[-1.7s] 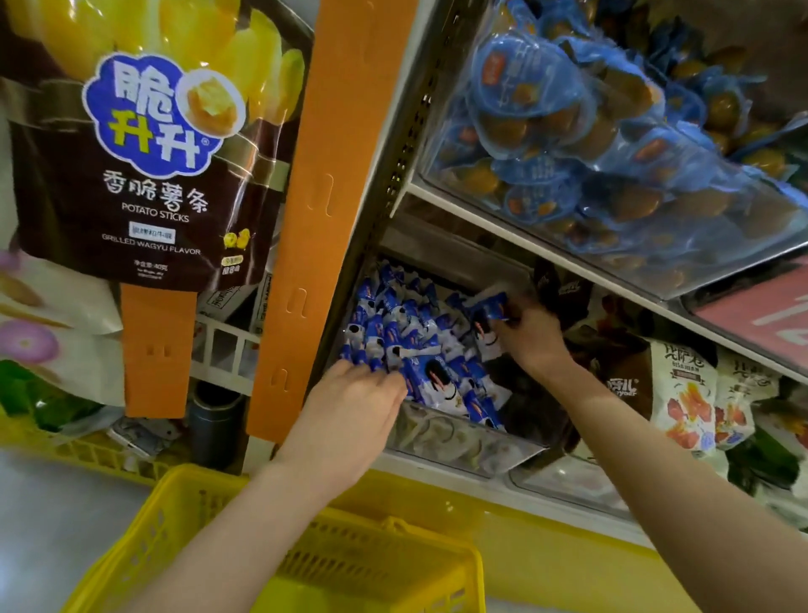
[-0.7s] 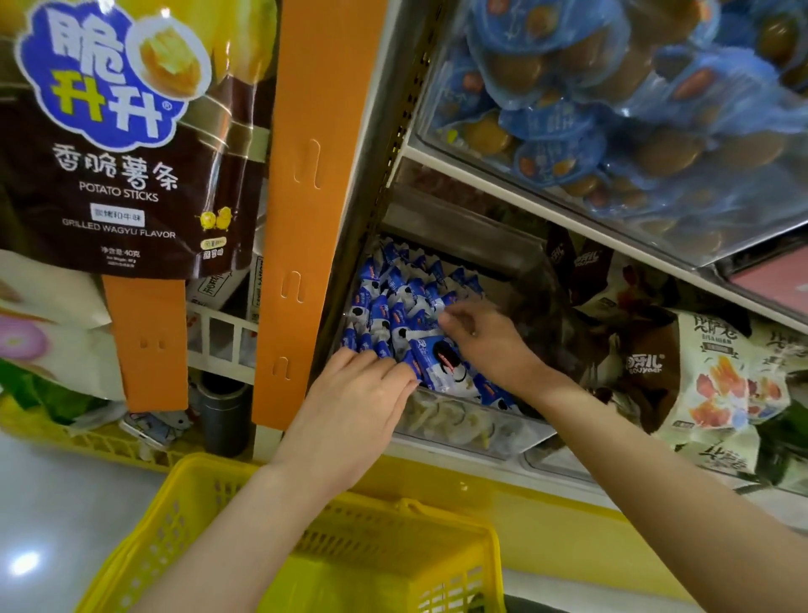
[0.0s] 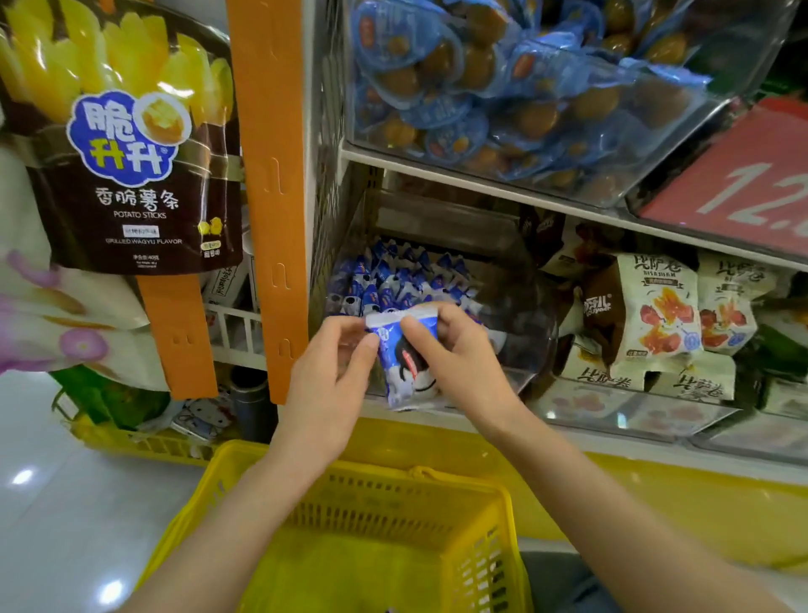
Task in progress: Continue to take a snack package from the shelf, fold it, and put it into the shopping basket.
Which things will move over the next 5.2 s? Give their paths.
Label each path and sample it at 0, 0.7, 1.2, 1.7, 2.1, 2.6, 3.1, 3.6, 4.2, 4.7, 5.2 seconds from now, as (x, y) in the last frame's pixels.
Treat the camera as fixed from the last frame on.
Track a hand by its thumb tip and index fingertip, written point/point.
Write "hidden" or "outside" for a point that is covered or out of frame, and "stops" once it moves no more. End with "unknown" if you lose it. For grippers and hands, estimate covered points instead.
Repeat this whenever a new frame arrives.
blue and white cookie packet: (408, 358) (396, 447) (405, 401) (404, 465) (398, 456) (405, 409) (380, 419) (397, 445) (416, 430) (409, 411) (398, 427)
left hand: (372, 334)/(378, 328) (379, 385)/(387, 404) (391, 397)/(376, 373) (387, 411)/(403, 423) (394, 407)/(392, 398) (378, 395)/(375, 383) (355, 379)/(372, 381) (386, 404)/(404, 395) (425, 422)/(384, 388) (411, 419)/(394, 377) (386, 422)/(399, 381)
right hand: (401, 319)/(401, 322) (386, 401)/(397, 401) (427, 390)/(422, 381) (391, 423)/(389, 401) (403, 405)/(403, 411) (425, 387)/(421, 389) (406, 432)/(395, 428) (408, 398)/(399, 406) (427, 380)/(427, 398) (410, 391)/(405, 384) (385, 419)/(395, 388)

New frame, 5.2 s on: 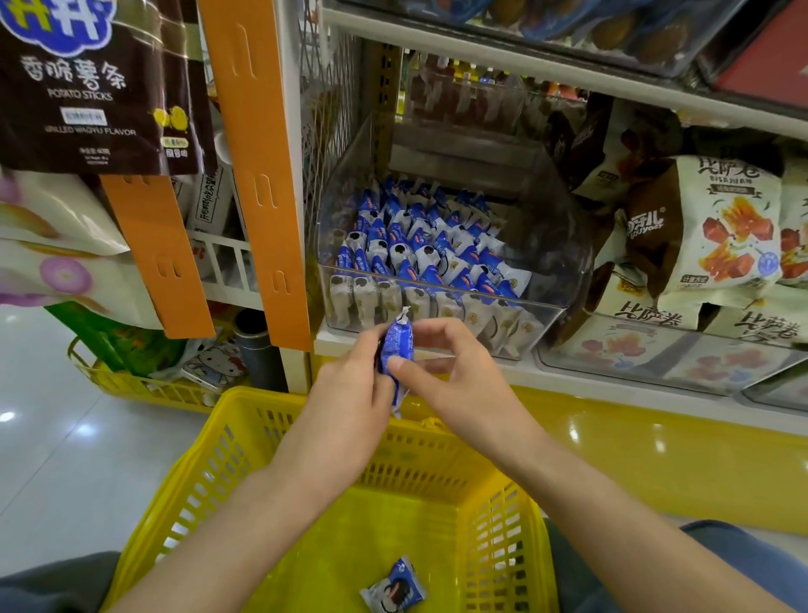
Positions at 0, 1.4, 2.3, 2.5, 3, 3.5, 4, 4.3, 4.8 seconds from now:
blue and white cookie packet: (396, 356) (405, 347) (481, 203) (496, 194) (501, 220) (496, 219) hidden hidden hidden
left hand: (388, 359)/(403, 314) (374, 315)/(403, 322) (401, 254)/(401, 253) (395, 260)/(401, 277) (393, 264)/(396, 285) (397, 266)/(396, 286) (395, 271)/(399, 287) (381, 282)/(391, 278) (375, 285)/(385, 284)
right hand: (385, 354)/(399, 322) (380, 364)/(412, 317) (481, 207)/(500, 190) (496, 189)/(522, 171) (509, 227)/(516, 222) (503, 213)/(505, 205) (497, 237)/(498, 237) (420, 181)/(420, 184) (374, 173)/(381, 193)

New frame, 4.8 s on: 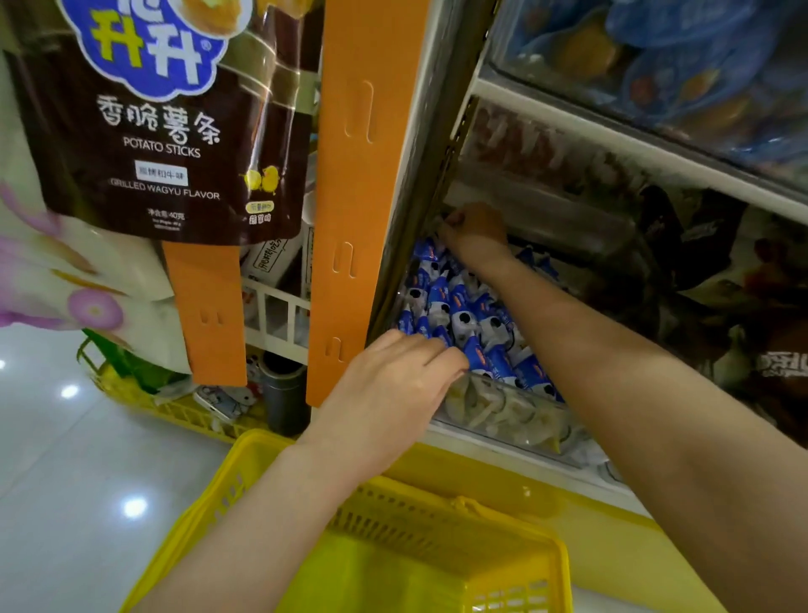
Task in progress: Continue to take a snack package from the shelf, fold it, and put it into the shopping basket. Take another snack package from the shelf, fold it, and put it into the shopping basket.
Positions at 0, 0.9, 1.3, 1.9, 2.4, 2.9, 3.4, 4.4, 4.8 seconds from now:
blue and white cookie packet: (442, 233) (483, 380) (456, 446) (457, 480) (455, 561) (383, 597) (373, 601) (383, 588) (383, 588)
left hand: (449, 378)/(457, 374) (506, 415)/(473, 350) (476, 436)/(474, 441) (445, 463)/(463, 474) outside/(469, 610) (393, 612)/(381, 590) (377, 595)/(372, 574) (502, 407)/(497, 372) (461, 373)/(449, 375)
right hand: (441, 221)/(443, 241) (539, 365)/(525, 359) (503, 425)/(496, 425) (497, 471)/(504, 487) (539, 559)/(532, 554) (566, 579)/(558, 557) (568, 580)/(560, 556) (565, 385)/(546, 360) (481, 233)/(478, 228)

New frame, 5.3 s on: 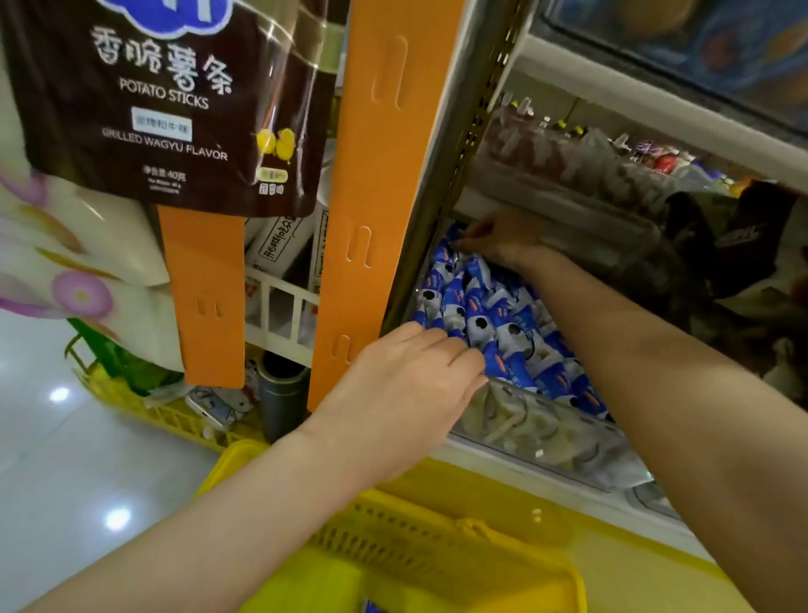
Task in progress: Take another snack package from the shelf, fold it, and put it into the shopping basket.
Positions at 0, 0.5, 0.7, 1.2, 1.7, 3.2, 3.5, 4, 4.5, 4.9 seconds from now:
blue and white cookie packet: (457, 238) (499, 213) (533, 245) (453, 489) (434, 535) (410, 510) (402, 525) (412, 604) (439, 477) (447, 488)
left hand: (482, 371)/(467, 388) (499, 359)/(491, 361) (508, 370)/(516, 347) (460, 458)/(456, 448) (452, 502)/(445, 484) (382, 466)/(399, 471) (391, 475)/(410, 495) (407, 500)/(414, 529) (412, 483)/(421, 480) (386, 465)/(417, 466)
right hand: (450, 243)/(458, 239) (519, 193)/(517, 190) (565, 234)/(562, 229) (487, 474)/(492, 494) (460, 446)/(441, 488) (405, 557)/(406, 497) (417, 527)/(418, 454) (414, 536)/(421, 528) (486, 458)/(472, 461) (438, 505)/(433, 489)

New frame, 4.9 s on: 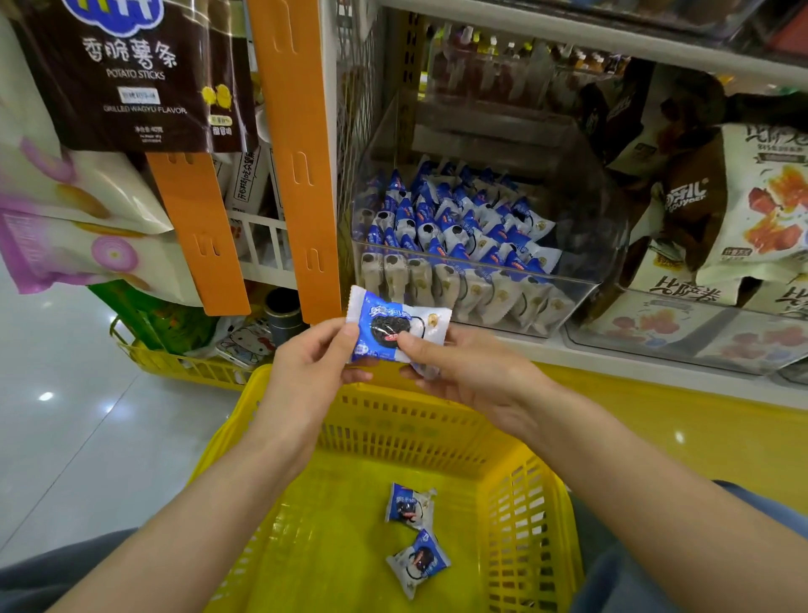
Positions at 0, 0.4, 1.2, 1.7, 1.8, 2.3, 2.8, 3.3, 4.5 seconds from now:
blue and white cookie packet: (398, 331) (395, 384) (408, 368) (380, 368) (374, 362) (374, 347) (387, 343) (378, 349) (398, 349)
left hand: (352, 323)/(375, 321) (372, 342)/(381, 358) (395, 350)/(395, 338) (376, 344)/(388, 323) (371, 339)/(388, 323) (387, 333)/(361, 301) (378, 334)/(383, 297) (362, 342)/(379, 309) (386, 348)/(387, 320)
right hand: (390, 339)/(390, 336) (371, 350)/(374, 344) (424, 300)/(420, 334) (390, 333)/(395, 303) (390, 336)/(399, 306) (383, 347)/(385, 330) (385, 334)/(381, 312) (378, 340)/(374, 318) (391, 320)/(390, 305)

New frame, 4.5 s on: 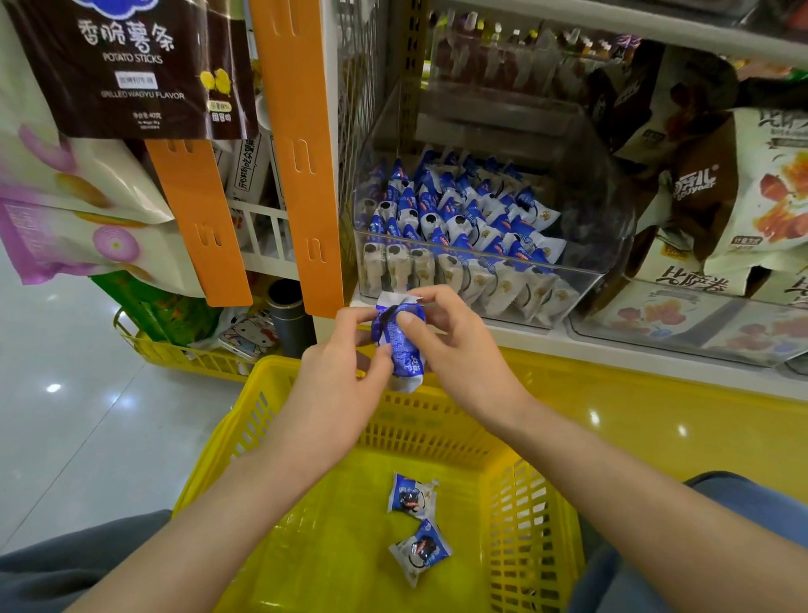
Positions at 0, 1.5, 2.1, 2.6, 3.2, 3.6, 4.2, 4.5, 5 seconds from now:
blue and white cookie packet: (400, 339) (347, 317) (368, 267) (442, 124) (416, 153) hidden hidden hidden hidden
blue and white cookie packet: hidden hidden hidden hidden hidden hidden (427, 160) (442, 127) (410, 215)
left hand: (389, 339)/(390, 310) (310, 286)/(336, 305) (322, 238)/(339, 244) (422, 238)/(429, 231) (418, 238)/(419, 252) (415, 234)/(418, 252) (413, 239)/(419, 253) (415, 239)/(423, 250) (381, 213)/(385, 218)
right hand: (393, 310)/(392, 295) (342, 340)/(341, 294) (376, 266)/(363, 256) (441, 111)/(447, 110) (404, 160)/(420, 160) (443, 129)/(445, 140) (425, 155)/(431, 166) (448, 98)/(449, 107) (434, 182)/(431, 191)

